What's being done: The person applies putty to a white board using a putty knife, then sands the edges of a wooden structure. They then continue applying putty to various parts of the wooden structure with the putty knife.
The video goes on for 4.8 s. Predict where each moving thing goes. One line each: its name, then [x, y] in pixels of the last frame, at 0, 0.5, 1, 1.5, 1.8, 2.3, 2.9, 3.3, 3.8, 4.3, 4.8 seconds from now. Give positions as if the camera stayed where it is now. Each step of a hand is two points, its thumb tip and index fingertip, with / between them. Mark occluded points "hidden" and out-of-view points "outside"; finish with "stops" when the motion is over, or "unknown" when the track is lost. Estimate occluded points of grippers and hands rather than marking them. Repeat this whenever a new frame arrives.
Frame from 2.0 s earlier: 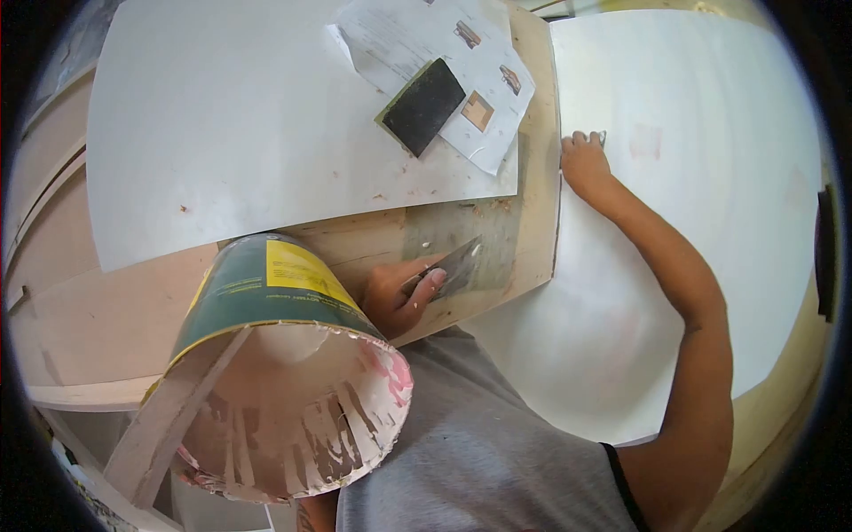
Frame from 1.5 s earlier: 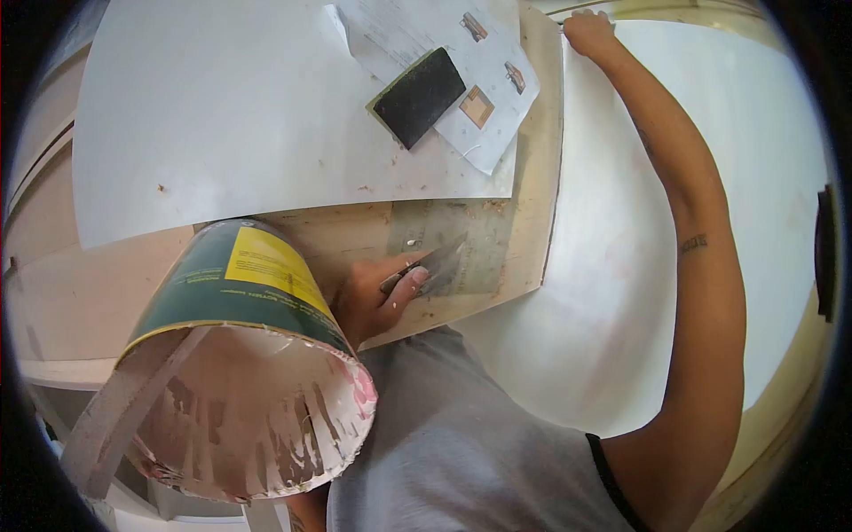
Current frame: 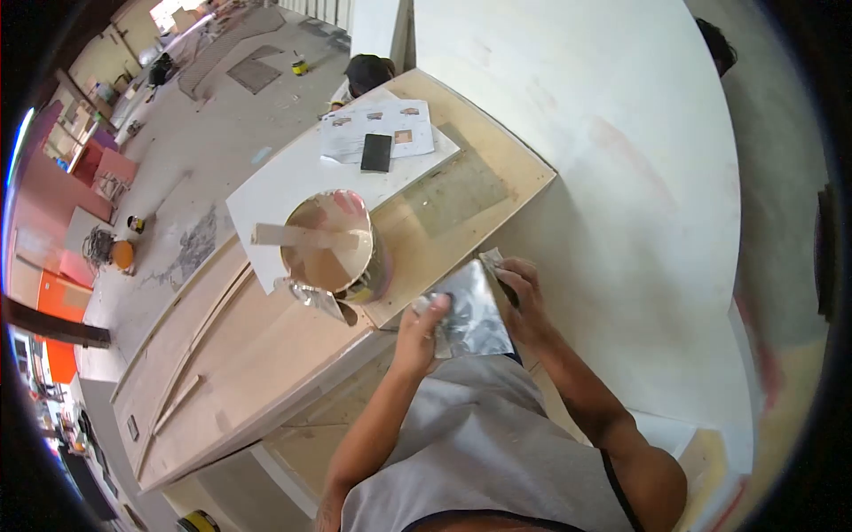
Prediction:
shiny metal putty scraper: [466, 313] [499, 465] outside outside outside outside outside outside [695, 498] [683, 479] [644, 523]
dark steel putty scraper: [499, 277] [551, 409] [607, 524] outside outside outside outside outside [717, 508] [705, 460] [651, 482]
left hand: [438, 295]/[443, 281] [473, 467]/[485, 447] outside outside outside outside outside outside [698, 495]/[700, 489] [681, 484]/[681, 472] [645, 523]/[663, 511]
right hand: [487, 301]/[493, 276] [551, 431]/[549, 407] [600, 529]/[604, 514] outside outside outside outside outside [711, 510]/[719, 504] [703, 471]/[706, 456] [663, 485]/[659, 469]

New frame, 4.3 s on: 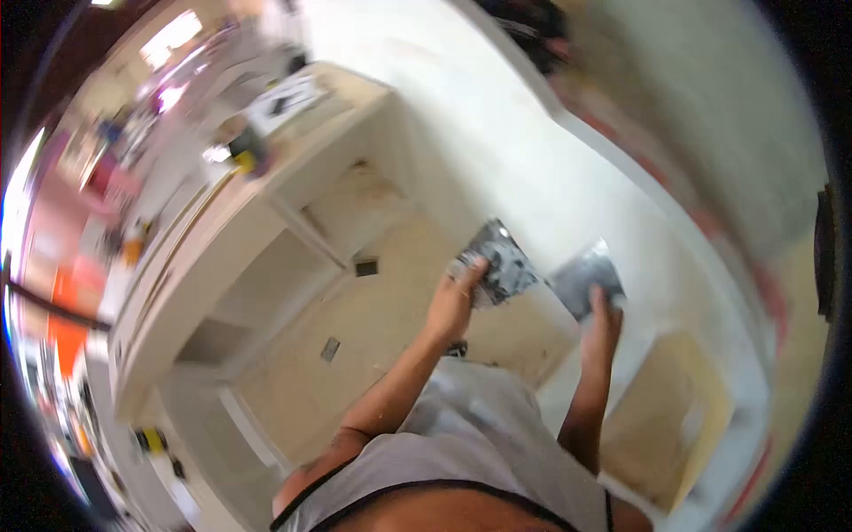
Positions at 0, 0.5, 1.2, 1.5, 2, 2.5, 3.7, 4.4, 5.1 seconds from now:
shiny metal putty scraper: [495, 263] [424, 262] [294, 213] [259, 184] [247, 147] [271, 202] [268, 241] [280, 207] [307, 140]
dark steel putty scraper: [586, 281] [446, 272] [260, 170] [237, 142] [240, 108] [247, 113] [258, 219] [262, 187] hidden
left hand: [482, 259]/[491, 256] [396, 290]/[391, 244] [240, 210]/[247, 198] [215, 172]/[226, 166] [229, 129]/[230, 127] [253, 184]/[254, 186] [243, 229]/[249, 229] [249, 203]/[255, 199] [188, 128]/[190, 133]
right hand: [588, 297]/[594, 282] [456, 268]/[459, 257] [256, 165]/[260, 155] [240, 149]/[232, 140] [253, 107]/[235, 100] [247, 111]/[256, 110] [317, 152]/[314, 168] [286, 142]/[289, 153] [350, 173]/[353, 178]

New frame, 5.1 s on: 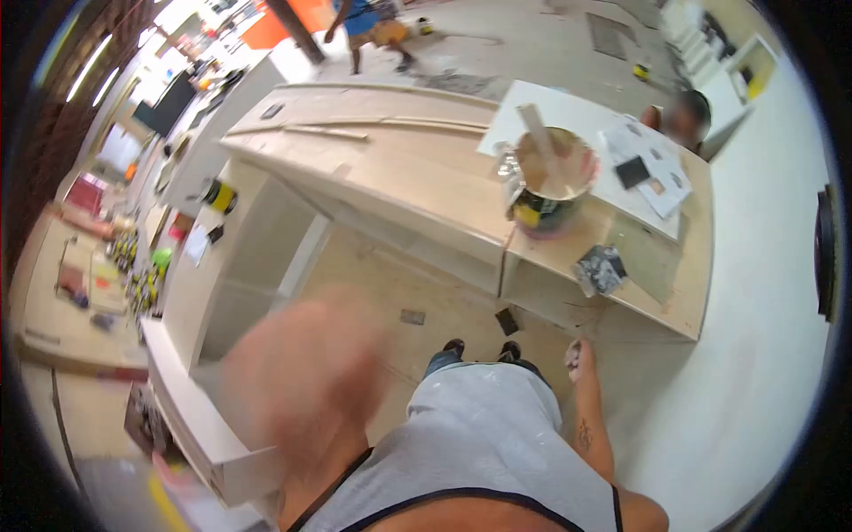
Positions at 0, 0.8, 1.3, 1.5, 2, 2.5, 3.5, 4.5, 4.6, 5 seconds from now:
black sandpaper block: [507, 321] [507, 321] [507, 321] [507, 321] [457, 336] [391, 402] outside outside hidden hidden
right hand: [578, 339]/[572, 347] [479, 307]/[477, 312] [527, 350]/[529, 351] [517, 334]/[523, 332] [470, 337]/[473, 336] [400, 404]/[381, 401] outside outside unknown

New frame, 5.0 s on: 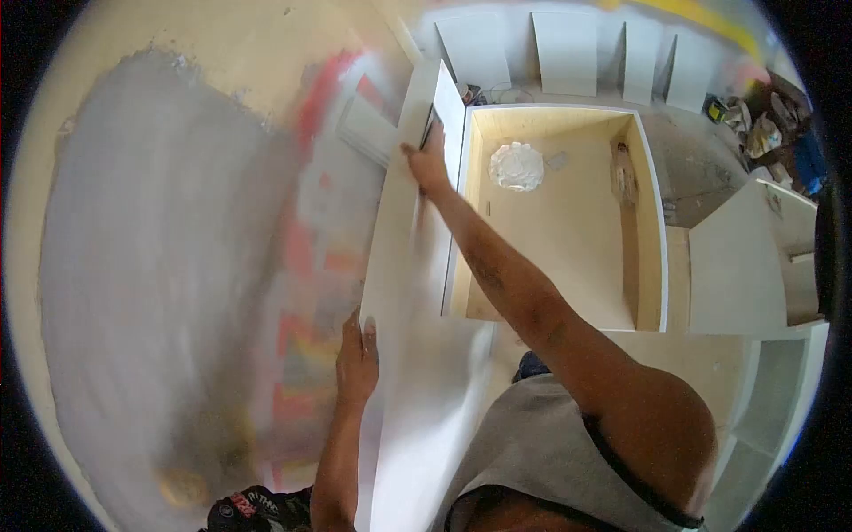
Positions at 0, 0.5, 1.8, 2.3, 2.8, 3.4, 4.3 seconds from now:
black sandpaper block: [430, 130] [430, 90] [408, 146] [405, 164] [465, 66] [449, 78] [457, 133]
left hand: [371, 325]/[358, 308] [377, 324]/[362, 312] [379, 325]/[361, 313] [382, 319]/[361, 307] [378, 321]/[357, 309] [385, 309]/[366, 304] [380, 329]/[368, 329]
right hand: [400, 153]/[434, 127] [412, 113]/[439, 91] [413, 190]/[414, 150] [436, 183]/[408, 170] [464, 83]/[463, 72] [447, 67]/[443, 69] [453, 145]/[462, 135]

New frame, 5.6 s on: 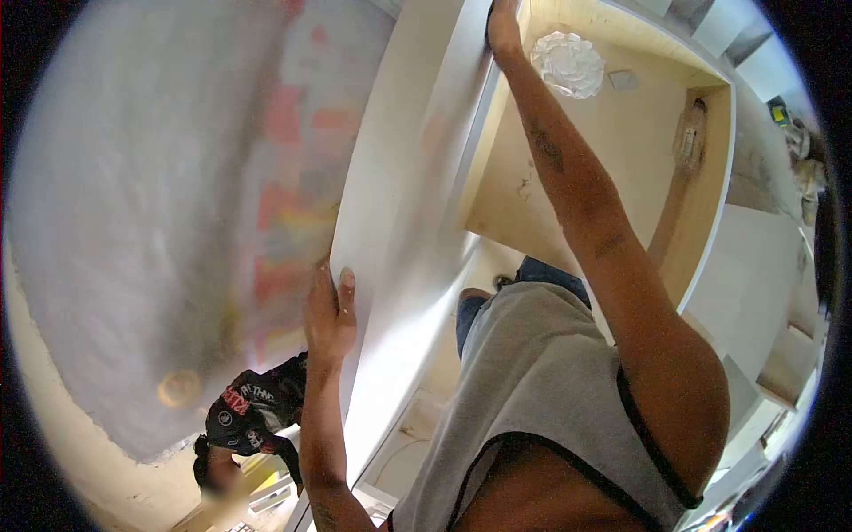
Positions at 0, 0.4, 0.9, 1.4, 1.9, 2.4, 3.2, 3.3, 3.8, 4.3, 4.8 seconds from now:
black sandpaper block: [491, 23] [433, 201] [373, 259] [375, 252] [398, 103] outside outside outside outside outside outside
left hand: [348, 270]/[334, 250] [335, 269]/[326, 243] [324, 277]/[311, 245] [323, 304]/[308, 272] [314, 315]/[297, 284] [313, 328]/[286, 294] [311, 319]/[289, 292] [308, 313]/[287, 285] [267, 282]/[252, 258] [247, 187]/[248, 184] [260, 138]/[260, 137]
right hand: outside [416, 203]/[445, 168] [351, 274]/[389, 223] [359, 272]/[384, 223] [375, 168]/[410, 117] outside outside outside outside outside outside

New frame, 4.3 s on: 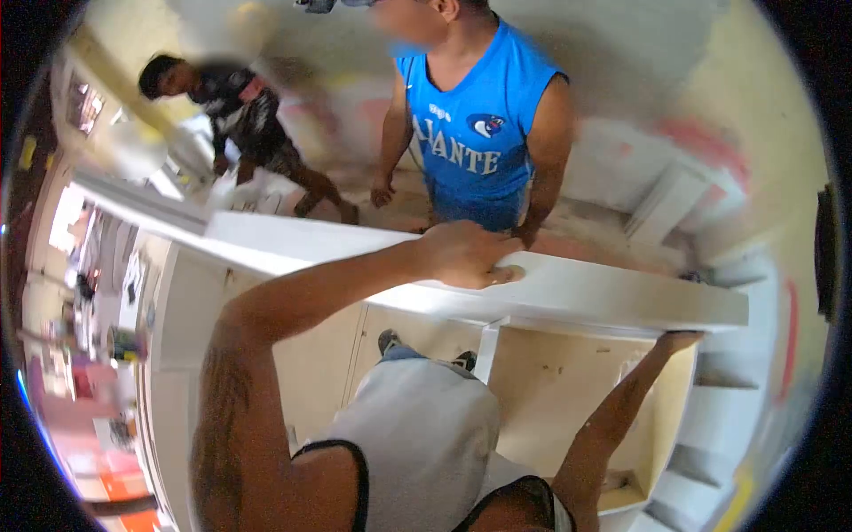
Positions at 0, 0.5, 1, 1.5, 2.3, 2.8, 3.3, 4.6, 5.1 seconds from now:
black sandpaper block: [682, 332] [720, 329] [727, 335] hidden hidden [672, 351] [604, 356] [519, 441] [524, 440]
left hand: [517, 274]/[510, 248] [549, 278]/[544, 254] [531, 285]/[534, 255] [518, 286]/[523, 255] [498, 286]/[498, 259] [463, 309]/[466, 285] [474, 351]/[508, 326] [706, 335]/[717, 315] [513, 316]/[528, 297]
right hand: [700, 322]/[703, 311] [731, 315]/[739, 306] [729, 323]/[735, 315] [708, 333]/[719, 328] [618, 347]/[642, 338] [694, 351]/[694, 332] [606, 359]/[623, 358] [514, 433]/[531, 448] [522, 434]/[537, 445]

